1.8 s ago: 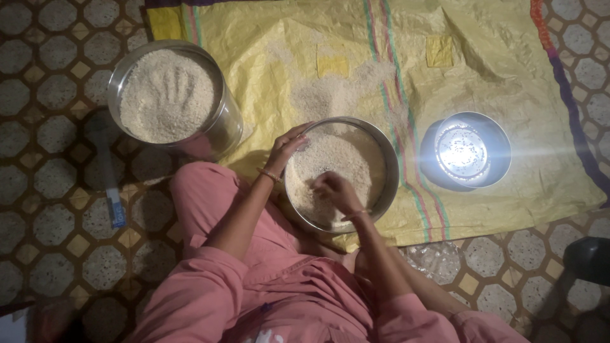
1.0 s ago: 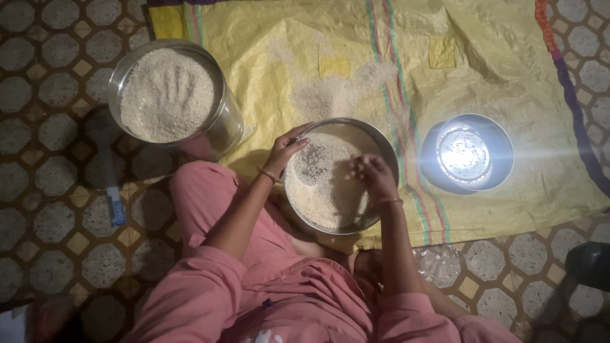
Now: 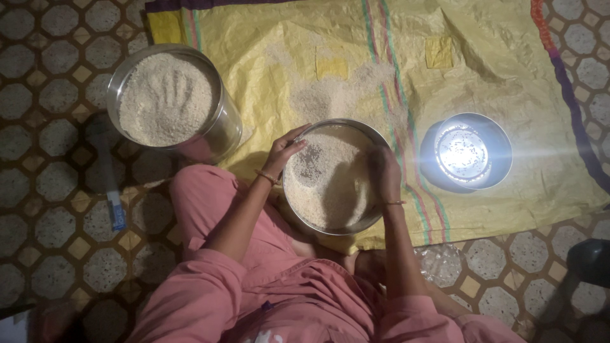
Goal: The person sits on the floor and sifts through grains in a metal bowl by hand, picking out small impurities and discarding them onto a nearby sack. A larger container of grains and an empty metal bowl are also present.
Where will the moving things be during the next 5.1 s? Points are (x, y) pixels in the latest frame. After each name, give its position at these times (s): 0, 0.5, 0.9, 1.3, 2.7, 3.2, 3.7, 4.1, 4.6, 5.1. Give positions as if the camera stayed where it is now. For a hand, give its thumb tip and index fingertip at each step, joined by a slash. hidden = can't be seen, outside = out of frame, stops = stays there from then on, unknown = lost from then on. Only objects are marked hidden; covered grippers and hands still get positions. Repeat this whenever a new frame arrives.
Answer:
round metal sieve with grains: (339, 176) (339, 177) (339, 176) (340, 177) (348, 179) (349, 183) stops
right hand: (372, 157)/(371, 154) (311, 180)/(310, 176) (303, 169)/(303, 168) (297, 160)/(302, 159) (424, 150)/(424, 147) (359, 203)/(356, 195) (376, 184)/(373, 178) (376, 168)/(375, 165) (367, 160)/(368, 159) (376, 163)/(376, 159)

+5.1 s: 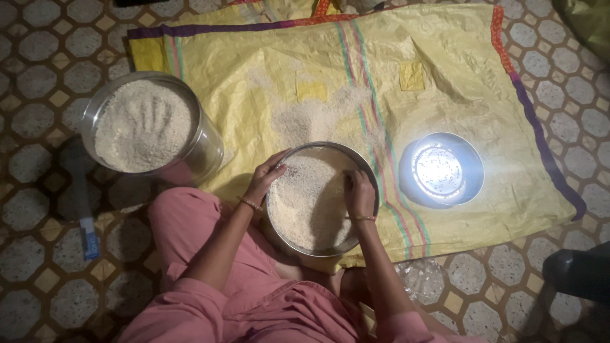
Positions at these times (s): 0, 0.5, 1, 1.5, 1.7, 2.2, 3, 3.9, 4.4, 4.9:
right hand: (348, 177)/(348, 173) (300, 203)/(295, 199) (340, 184)/(340, 183) (347, 175)/(350, 174) (356, 181)/(355, 178) (365, 182)/(362, 173) (353, 188)/(351, 182) (318, 180)/(318, 179) (323, 181)/(324, 180) (334, 183)/(332, 180)

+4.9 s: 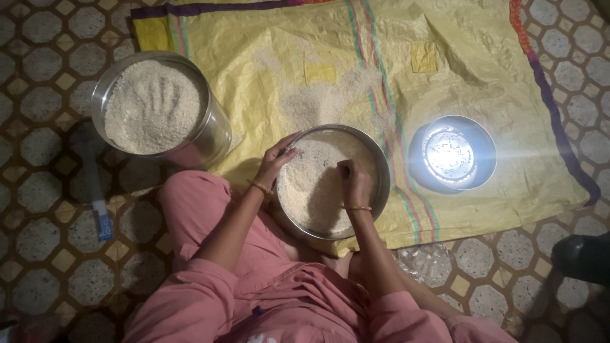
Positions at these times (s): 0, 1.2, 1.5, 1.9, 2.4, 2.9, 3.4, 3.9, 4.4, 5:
right hand: (343, 168)/(341, 164) (363, 165)/(361, 153) (305, 210)/(301, 207) (344, 167)/(339, 159) (333, 174)/(332, 172) (297, 190)/(296, 186) (293, 195)/(289, 193) (343, 211)/(337, 207) (355, 213)/(348, 215) (339, 197)/(326, 185)

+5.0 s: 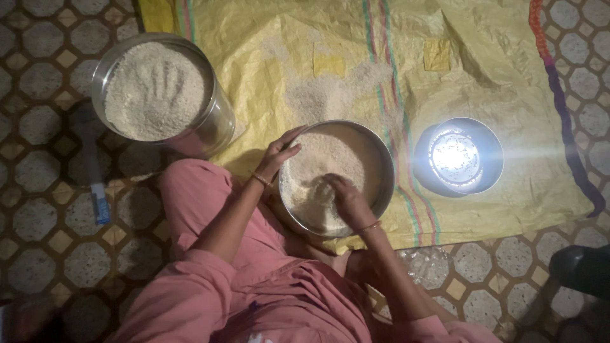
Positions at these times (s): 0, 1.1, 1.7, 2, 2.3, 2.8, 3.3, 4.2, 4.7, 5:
right hand: (342, 195)/(328, 183) (321, 203)/(318, 195) (363, 168)/(366, 155) (349, 173)/(347, 165) (316, 164)/(319, 155) (324, 191)/(318, 185) (321, 190)/(316, 181) (299, 156)/(305, 157) (299, 175)/(295, 169) (321, 168)/(324, 168)

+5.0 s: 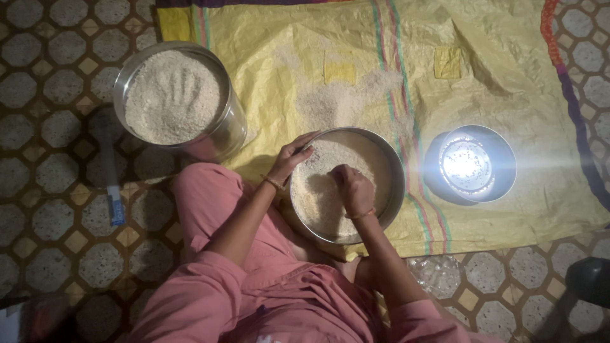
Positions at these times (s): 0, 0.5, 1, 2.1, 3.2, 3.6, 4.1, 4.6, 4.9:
right hand: (334, 173)/(337, 173) (329, 164)/(330, 161) (327, 164)/(331, 162) (318, 159)/(321, 158) (346, 162)/(345, 160) (429, 165)/(431, 163) (358, 175)/(370, 164) (316, 163)/(316, 150) (332, 187)/(326, 182)

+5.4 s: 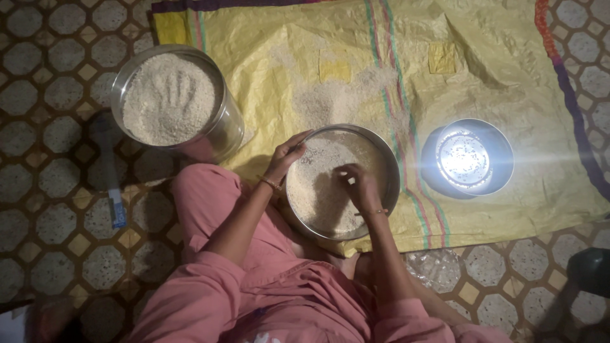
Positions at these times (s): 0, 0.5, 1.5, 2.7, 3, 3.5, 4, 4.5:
right hand: (341, 178)/(335, 170) (353, 163)/(348, 151) (351, 151)/(353, 149) (377, 148)/(376, 151) (466, 151)/(473, 152) (453, 148)/(456, 144) (368, 164)/(366, 155) (347, 151)/(349, 135)

